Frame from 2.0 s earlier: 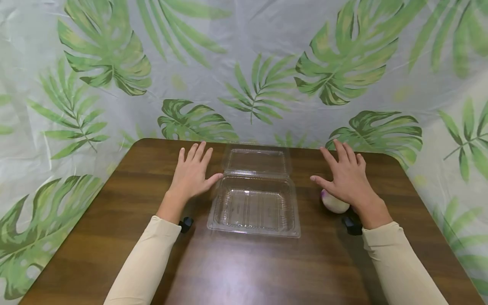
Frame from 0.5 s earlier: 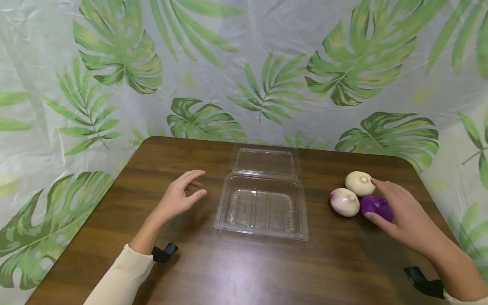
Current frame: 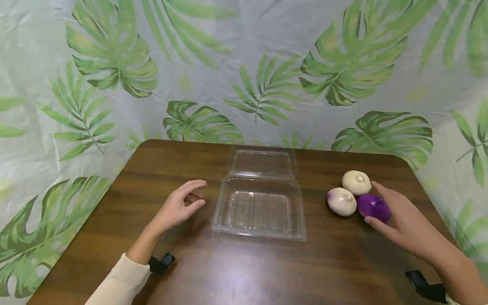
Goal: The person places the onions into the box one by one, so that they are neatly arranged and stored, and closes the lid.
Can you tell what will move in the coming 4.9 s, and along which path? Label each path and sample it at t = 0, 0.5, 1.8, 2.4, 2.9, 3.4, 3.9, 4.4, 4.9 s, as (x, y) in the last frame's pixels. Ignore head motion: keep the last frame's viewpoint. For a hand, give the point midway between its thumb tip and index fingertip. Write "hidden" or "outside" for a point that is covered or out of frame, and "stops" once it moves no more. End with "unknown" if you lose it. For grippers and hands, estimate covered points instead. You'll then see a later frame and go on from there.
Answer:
left hand: (210, 192) (217, 193) (228, 196) stops
right hand: (369, 199) (364, 201) (358, 204) (370, 199) (376, 204) (375, 205) (375, 205) (378, 207) (382, 206)

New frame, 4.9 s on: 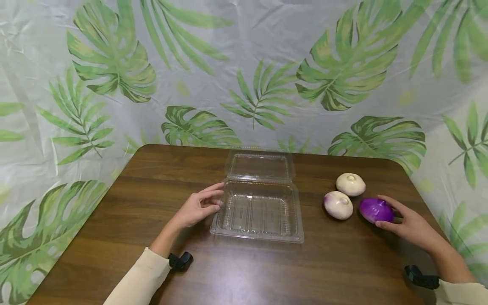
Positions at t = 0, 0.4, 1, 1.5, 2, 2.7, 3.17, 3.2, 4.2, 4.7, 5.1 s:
purple onion: (377, 211) (386, 200) (391, 189) (395, 175) (382, 157) (356, 153) (348, 154) (347, 154) (311, 164) (300, 167) (289, 166)
right hand: (377, 208) (387, 197) (390, 186) (394, 173) (382, 156) (356, 152) (349, 153) (348, 153) (313, 163) (302, 166) (291, 166)

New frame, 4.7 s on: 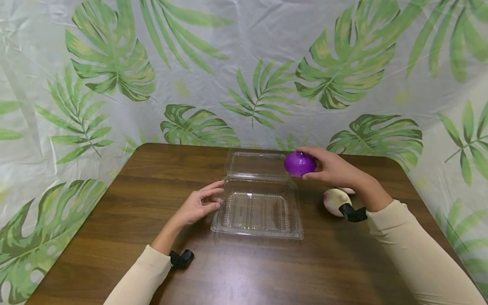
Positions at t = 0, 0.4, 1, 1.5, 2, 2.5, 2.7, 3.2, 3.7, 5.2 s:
purple onion: (300, 164) (289, 164) (273, 174) (260, 182) (251, 191) (242, 192) (242, 194) (242, 198) stops
right hand: (302, 164) (291, 164) (276, 172) (262, 182) (253, 189) (244, 190) (244, 192) stops

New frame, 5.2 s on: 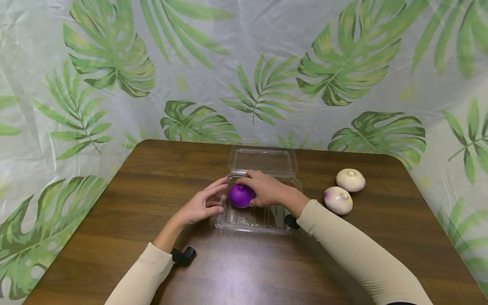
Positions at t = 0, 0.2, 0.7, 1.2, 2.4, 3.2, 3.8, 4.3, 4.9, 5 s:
right hand: (246, 193) (246, 193) (251, 190) (268, 178) (365, 198) (362, 200) (357, 199) (348, 201) (335, 202) (333, 202)

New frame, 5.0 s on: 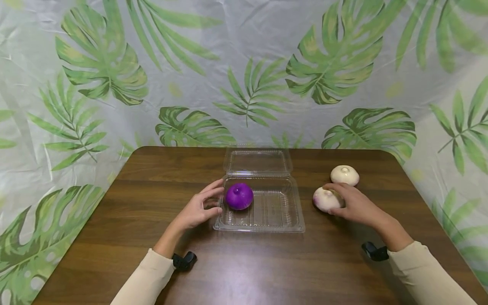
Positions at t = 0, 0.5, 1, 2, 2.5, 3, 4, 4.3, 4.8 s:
white onion with purple patch: (327, 199) (327, 200) (328, 201) (344, 200) (346, 193) (335, 183) (298, 176) (287, 183) (274, 193)
right hand: (328, 199) (325, 199) (327, 198) (345, 200) (346, 193) (335, 182) (298, 176) (286, 182) (274, 192)

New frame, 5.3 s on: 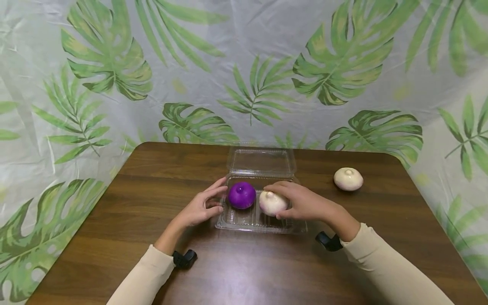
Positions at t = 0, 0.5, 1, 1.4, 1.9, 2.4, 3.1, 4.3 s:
white onion with purple patch: (274, 203) (274, 206) (267, 212) (263, 214) stops
right hand: (274, 201) (275, 205) (269, 209) (268, 210) (266, 212) (267, 210) (275, 204) (342, 164)

